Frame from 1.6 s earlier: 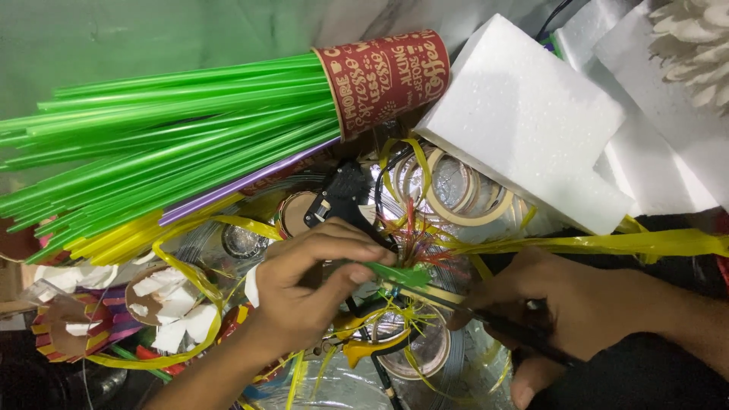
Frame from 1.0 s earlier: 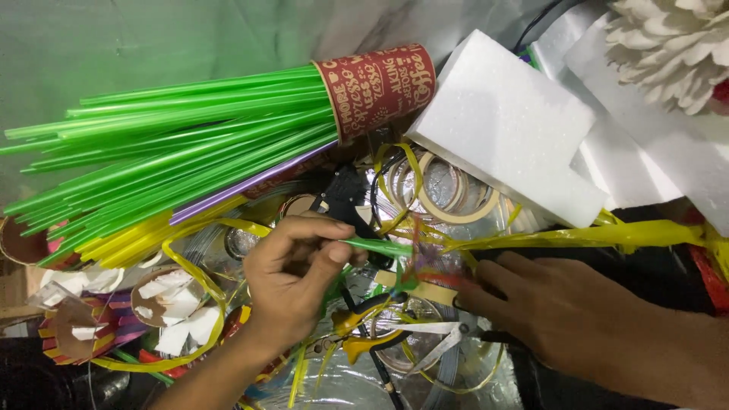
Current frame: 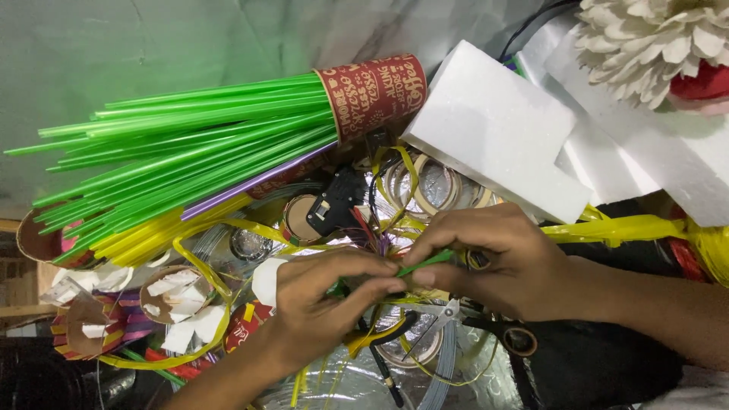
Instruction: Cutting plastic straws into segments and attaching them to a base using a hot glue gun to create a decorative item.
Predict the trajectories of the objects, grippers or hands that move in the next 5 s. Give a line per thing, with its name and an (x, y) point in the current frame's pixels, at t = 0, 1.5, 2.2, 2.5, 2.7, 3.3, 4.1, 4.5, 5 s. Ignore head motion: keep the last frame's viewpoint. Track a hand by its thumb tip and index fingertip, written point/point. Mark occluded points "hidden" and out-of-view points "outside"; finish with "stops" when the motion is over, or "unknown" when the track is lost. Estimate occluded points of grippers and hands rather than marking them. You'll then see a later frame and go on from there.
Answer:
fringed green straw piece: (424, 264) (432, 260) (351, 258) (319, 269) (316, 264) (359, 286) (346, 265) (339, 253) (371, 354)
left hand: (398, 289)/(391, 270) (398, 274)/(401, 262) (316, 258)/(315, 248) (275, 269)/(262, 266) (277, 259)/(262, 260) (319, 286)/(317, 276) (303, 273)/(289, 273) (295, 259)/(293, 246) (345, 346)/(345, 344)
right hand: (415, 279)/(402, 261) (419, 276)/(404, 257) (422, 263)/(409, 246) (414, 261)/(402, 245) (378, 224)/(364, 209) (357, 217)/(349, 205) (364, 192)/(351, 182) (358, 244)/(380, 214) (351, 249)/(361, 208)

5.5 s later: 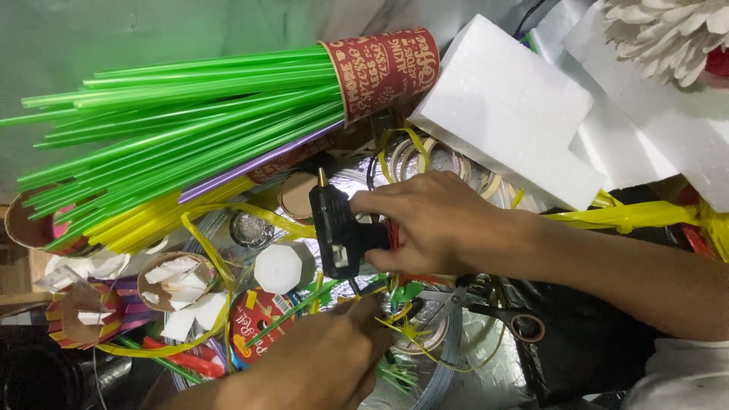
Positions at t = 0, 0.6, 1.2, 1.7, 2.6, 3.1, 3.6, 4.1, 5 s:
fringed green straw piece: (395, 374) (415, 338) (390, 330) (376, 241) (427, 242) (418, 252) (357, 203) (353, 196) (346, 183)
black hot glue gun: (338, 231) (384, 226) (698, 123) (573, 263) (535, 213) (553, 174) (568, 155) (569, 156) (554, 240)
multicolored straw flower: (401, 289) (415, 300) (311, 215) (297, 126) (387, 159) (397, 158) (399, 155) (400, 156) (355, 146)
left hand: (368, 370)/(379, 352) (379, 333)/(388, 324) (342, 318)/(347, 306) (345, 243)/(343, 236) (403, 248)/(402, 244) (396, 250)/(394, 251) (338, 208)/(329, 208) (362, 213)/(367, 180) (335, 200)/(340, 189)
right hand: (369, 262)/(358, 219) (396, 269)/(371, 204) (542, 187)/(511, 92) (499, 251)/(496, 250) (439, 215)/(436, 201) (443, 201)/(446, 194) (466, 194)/(461, 184) (463, 198)/(453, 187) (493, 222)/(494, 206)

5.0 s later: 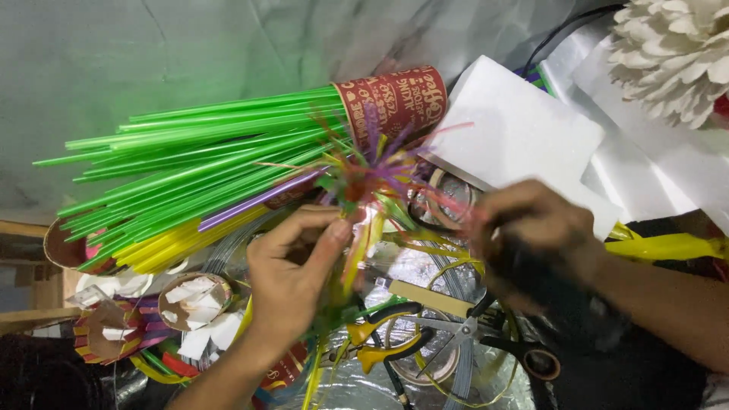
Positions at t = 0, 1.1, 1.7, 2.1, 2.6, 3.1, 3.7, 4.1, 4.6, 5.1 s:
fringed green straw piece: (355, 216) (397, 225) (411, 230) (411, 229) (412, 230) (412, 230) (415, 232) stops
black hot glue gun: (552, 290) (460, 275) (465, 280) (468, 277) (469, 276) (471, 276) (468, 278) (470, 279) stops
multicolored straw flower: (362, 188) (346, 187) (367, 189) (370, 189) (369, 188) (369, 189) (371, 188) (372, 191) (380, 194) (366, 194)
left hand: (344, 234)/(349, 222) (370, 252)/(388, 267) (383, 257)/(400, 271) (385, 254)/(401, 271) (387, 256)/(402, 273) (385, 257)/(403, 272) (387, 258)/(402, 275) (387, 259)/(402, 274) (392, 265)/(402, 281) (387, 264)/(403, 274)
right hand: (498, 261)/(500, 244) (455, 246)/(451, 240) (471, 260)/(452, 241) (472, 256)/(460, 240) (473, 264)/(462, 241) (475, 265)/(469, 243) (474, 279)/(458, 245) (470, 263)/(461, 244) (478, 269)/(462, 247) (457, 246)/(461, 251)

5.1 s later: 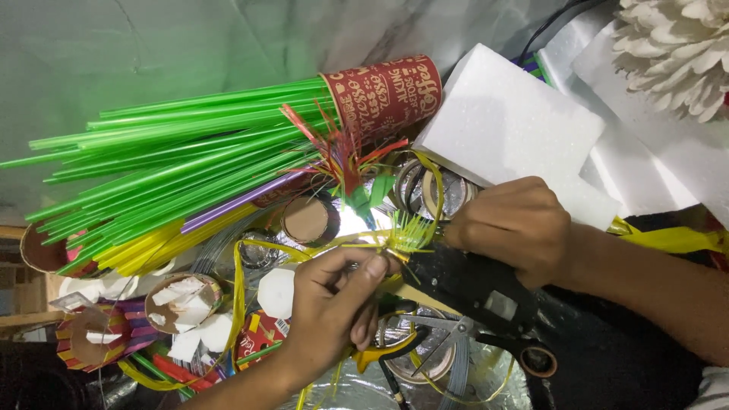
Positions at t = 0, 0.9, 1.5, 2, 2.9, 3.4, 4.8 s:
fringed green straw piece: (411, 235) (364, 227) (376, 238) (374, 238) (380, 238) (371, 235) (385, 241)
black hot glue gun: (469, 285) (476, 283) (485, 279) (490, 279) (488, 276) (487, 279) (488, 286)
multicolored straw flower: (358, 191) (387, 238) (410, 262) (410, 259) (413, 254) (403, 249) (333, 204)
left hand: (380, 265)/(397, 275) (363, 270)/(369, 270) (359, 274)/(362, 263) (363, 270)/(362, 261) (366, 272)/(364, 265) (360, 270)/(360, 264) (370, 271)/(374, 284)
right hand: (453, 247)/(457, 251) (486, 246)/(457, 235) (477, 241)/(478, 252) (478, 244)/(469, 239) (481, 252)/(463, 236) (474, 259)/(454, 239) (453, 255)/(456, 252)

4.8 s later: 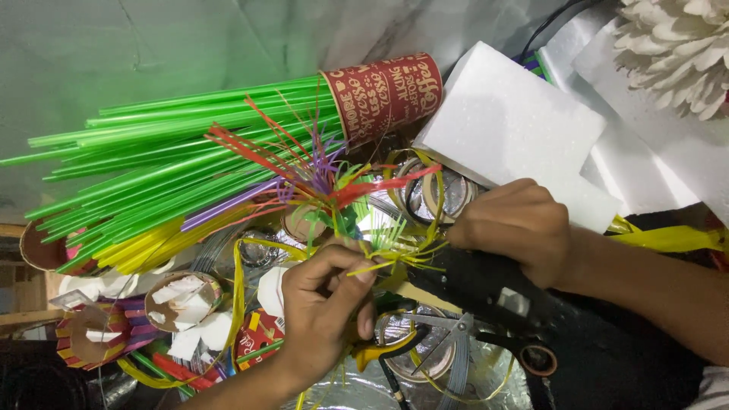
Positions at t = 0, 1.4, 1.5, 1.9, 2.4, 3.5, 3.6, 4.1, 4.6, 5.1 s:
fringed green straw piece: (385, 239) (406, 241) (406, 241) (408, 241) (407, 247) hidden hidden hidden hidden (375, 242)
multicolored straw flower: (333, 203) (368, 201) (368, 201) (373, 203) (361, 212) (387, 281) (401, 283) (396, 279) (346, 264) (304, 215)
left hand: (370, 269)/(374, 282) (382, 274)/(400, 285) (382, 274)/(399, 288) (383, 279)/(399, 290) (384, 281)/(391, 288) (373, 283)/(354, 272) (374, 279)/(356, 274) (374, 285)/(352, 275) (335, 292)/(350, 283) (357, 267)/(355, 281)
right hand: (453, 253)/(456, 251) (451, 253)/(456, 259) (448, 257)/(456, 264) (449, 255)/(454, 260) (457, 255)/(462, 269) (471, 264)/(448, 247) (479, 252)/(456, 245) (467, 267)/(456, 247) (475, 281)/(448, 243) (450, 259)/(453, 256)

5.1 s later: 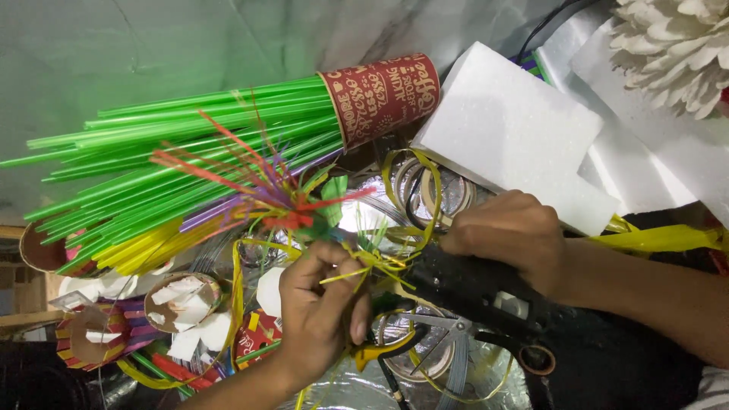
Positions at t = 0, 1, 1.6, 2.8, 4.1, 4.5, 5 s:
fringed green straw piece: (374, 243) (390, 245) (394, 243) (174, 264) (201, 278) (319, 252) (335, 264)
black hot glue gun: (481, 289) (491, 271) (485, 283) (370, 250) (297, 254) (355, 287) (355, 287)
multicolored straw flower: (303, 216) (336, 197) (331, 209) (22, 259) (44, 270) (250, 204) (266, 198)
left hand: (356, 268)/(354, 282) (361, 271)/(379, 264) (375, 274)/(368, 288) (163, 324)/(210, 307) (186, 347)/(227, 313) (297, 302)/(313, 315) (304, 304)/(325, 301)
right hand: (448, 260)/(452, 257) (458, 246)/(453, 248) (450, 256)/(451, 260) (411, 273)/(384, 222) (342, 286)/(314, 226) (382, 293)/(380, 254) (395, 303)/(389, 263)

